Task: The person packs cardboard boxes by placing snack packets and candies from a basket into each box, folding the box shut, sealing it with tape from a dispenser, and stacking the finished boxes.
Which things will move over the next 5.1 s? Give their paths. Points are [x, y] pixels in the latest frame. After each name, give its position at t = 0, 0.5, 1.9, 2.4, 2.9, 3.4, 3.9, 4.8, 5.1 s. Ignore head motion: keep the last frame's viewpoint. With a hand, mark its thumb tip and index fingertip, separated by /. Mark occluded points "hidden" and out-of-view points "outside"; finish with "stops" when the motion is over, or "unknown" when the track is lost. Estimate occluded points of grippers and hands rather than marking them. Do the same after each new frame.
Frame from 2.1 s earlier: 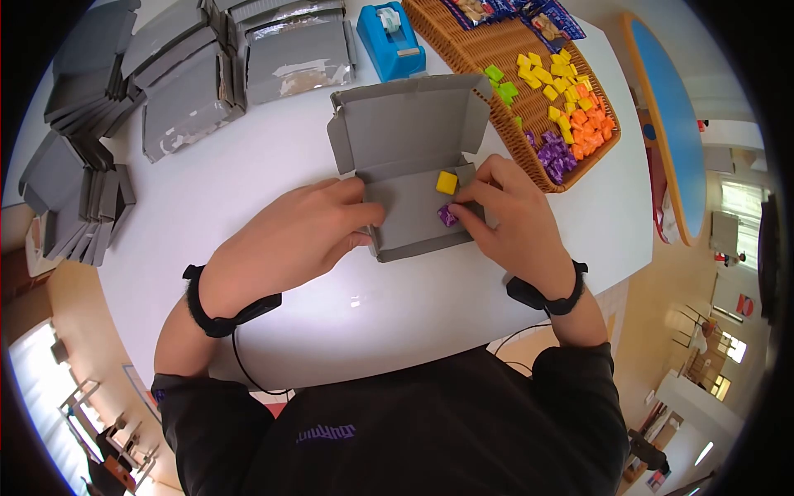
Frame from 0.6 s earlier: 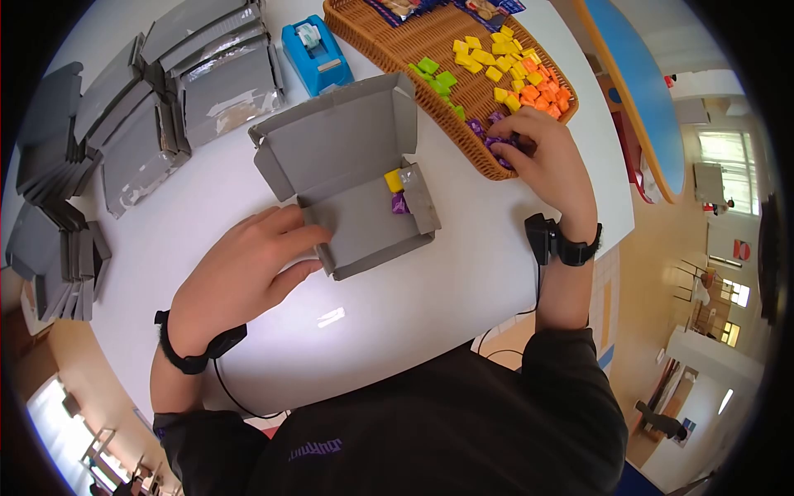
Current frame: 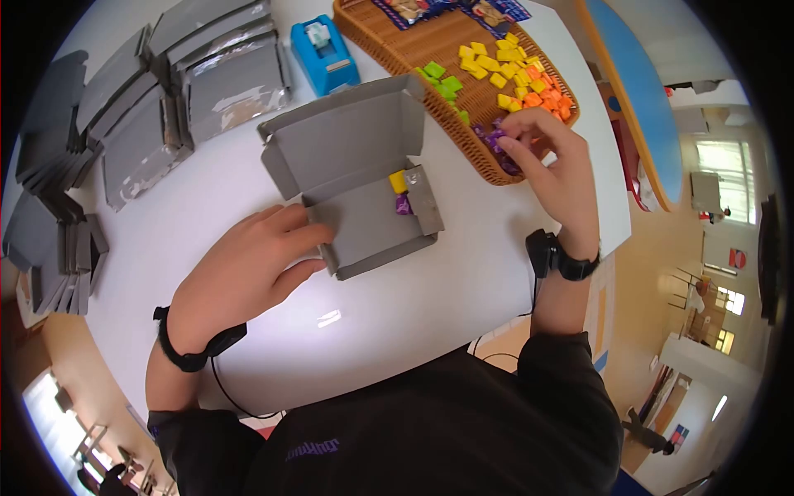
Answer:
gray cardboard box: [354, 185] [354, 185] [354, 185] [354, 185] [354, 185] [354, 185] [354, 185] [360, 190] [373, 202]
orange wrapped candy: hidden [542, 108] [411, 223] [413, 230] stops
green wrapped candy: hidden hidden hidden hidden [450, 115] [401, 213] stops
left hand: [316, 267]/[325, 242] [318, 268]/[326, 243] [317, 267]/[324, 240] [315, 273]/[317, 248] [311, 278]/[316, 250] [310, 277]/[316, 248] [253, 189]/[246, 158] [289, 184]/[290, 149] [307, 210]/[300, 198]
right hand: [504, 144]/[505, 133] [540, 112]/[544, 95] [421, 223]/[425, 214] [463, 120]/[460, 107] [463, 136]/[460, 108] [418, 227]/[407, 199] [421, 209]/[424, 178] [434, 205]/[433, 181] [429, 209]/[432, 182]

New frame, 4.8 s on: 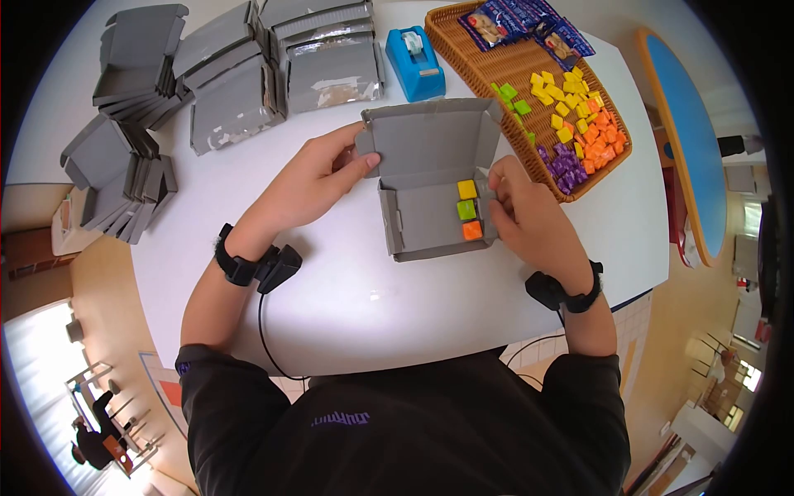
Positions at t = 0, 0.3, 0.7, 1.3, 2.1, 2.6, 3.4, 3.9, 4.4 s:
gray cardboard box: [434, 181] [444, 193] [446, 206] [452, 207] [450, 191] [443, 182] [448, 189] [454, 196] [454, 205]
left hand: [376, 161]/[379, 135] [390, 185]/[383, 174] [363, 197]/[401, 166] [407, 225]/[404, 191] [411, 229]/[409, 169] [378, 152]/[394, 171] [394, 179]/[402, 161] [415, 248]/[416, 182] [391, 237]/[421, 188]
right hand: [495, 206]/[498, 184] [490, 209]/[497, 185] [481, 211]/[497, 194] [484, 205]/[491, 170] [489, 186]/[495, 153] [488, 184]/[485, 151] [491, 188]/[483, 152] [506, 194]/[490, 155] [516, 222]/[489, 172]

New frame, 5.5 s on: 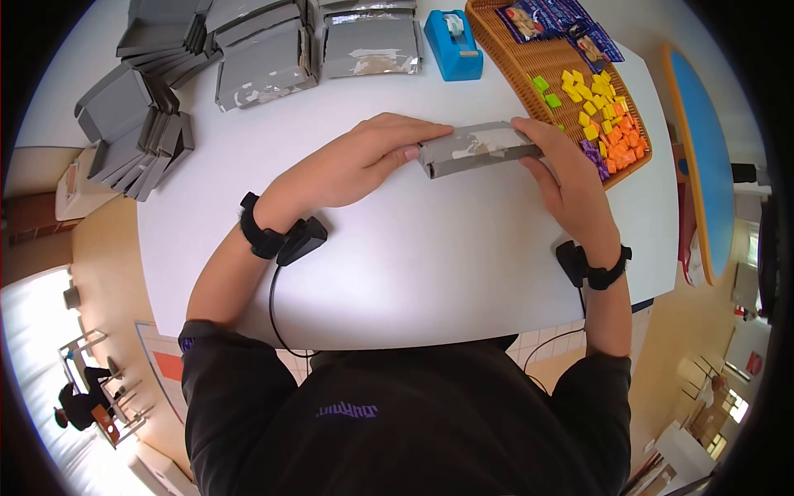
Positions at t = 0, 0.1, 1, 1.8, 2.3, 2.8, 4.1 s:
left hand: [412, 155]/[448, 133] [410, 155]/[443, 129] [412, 152]/[439, 128] [408, 136]/[436, 128] [420, 140]/[438, 134] [417, 157]/[444, 135] [420, 148]/[430, 123]

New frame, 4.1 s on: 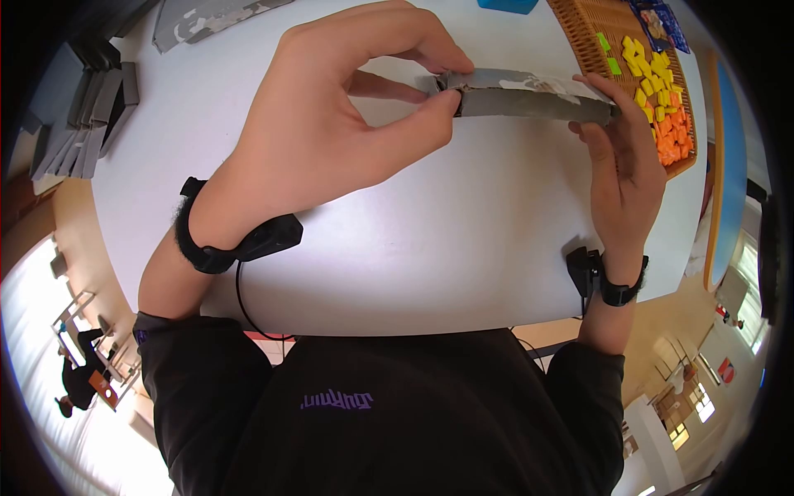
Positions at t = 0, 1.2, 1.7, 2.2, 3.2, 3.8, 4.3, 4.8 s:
gray cardboard box: [530, 95] [534, 93] [535, 95] [535, 93] [540, 95] [518, 95] [485, 94] [490, 98]
left hand: [453, 103]/[475, 64] [464, 102]/[475, 72] [445, 131]/[463, 93] [440, 110]/[439, 83] [447, 114]/[447, 91] [473, 113]/[503, 50] [422, 133]/[531, 93] [432, 123]/[522, 15]
right hand: [584, 123]/[595, 83] [596, 120]/[600, 79] [594, 120]/[597, 76] [589, 125]/[606, 83] [613, 124]/[617, 110] [590, 106]/[600, 89] [565, 71]/[565, 55] outside

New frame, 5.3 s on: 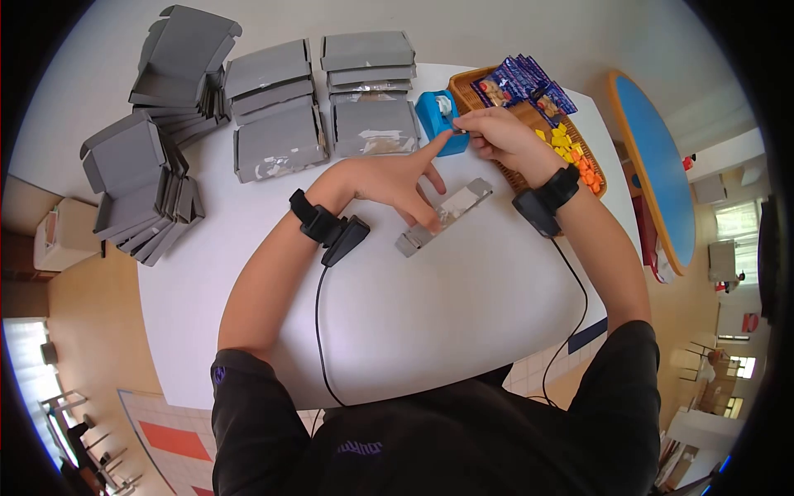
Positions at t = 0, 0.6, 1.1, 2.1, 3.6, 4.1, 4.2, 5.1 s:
piece of clear tape: [454, 123] [455, 124] [457, 119] [457, 140] [456, 154] [462, 168] [477, 171] [468, 214]
left hand: [432, 226]/[437, 139] [437, 227]/[439, 138] [437, 227]/[438, 141] [438, 226]/[440, 142] [437, 225]/[444, 139] [435, 223]/[445, 139] [434, 224]/[444, 140] [433, 225]/[474, 200]
right hand: [452, 120]/[454, 128] [457, 121]/[456, 130] [461, 118]/[460, 126] [465, 144]/[459, 142] [461, 152]/[456, 152] [468, 161]/[462, 160] [483, 165]/[476, 164] [474, 219]/[469, 223]

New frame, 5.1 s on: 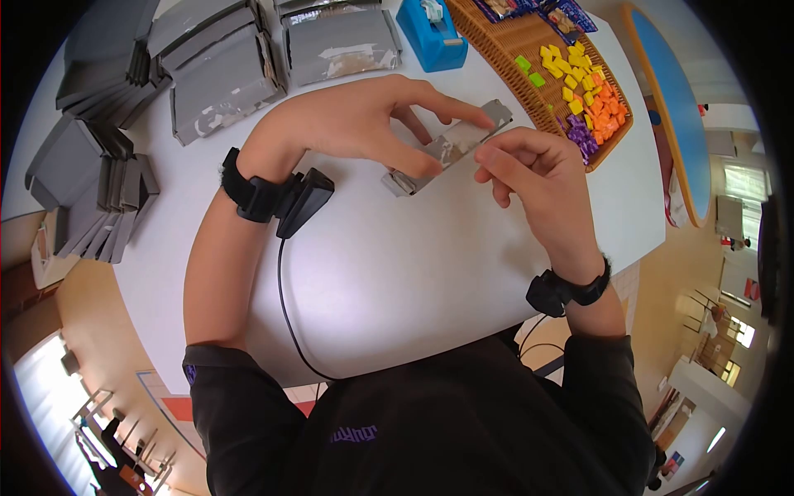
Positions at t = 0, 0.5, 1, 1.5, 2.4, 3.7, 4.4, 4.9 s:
gray cardboard box: [449, 146] [448, 144] [446, 145] [440, 145] [442, 148] [449, 138] [463, 184] [365, 32]
left hand: [424, 163]/[479, 126] [419, 160]/[469, 123] [421, 162]/[468, 125] [449, 146]/[476, 118] [456, 143]/[478, 118] [455, 141]/[479, 121] [460, 215]/[475, 123] [355, 75]/outside
right hand: [482, 153]/[474, 157] [479, 151]/[472, 156] [470, 147]/[464, 156] [464, 142]/[460, 153] [465, 151]/[458, 155] [459, 155]/[450, 162] [550, 128]/[554, 138] [533, 145]/[539, 157]

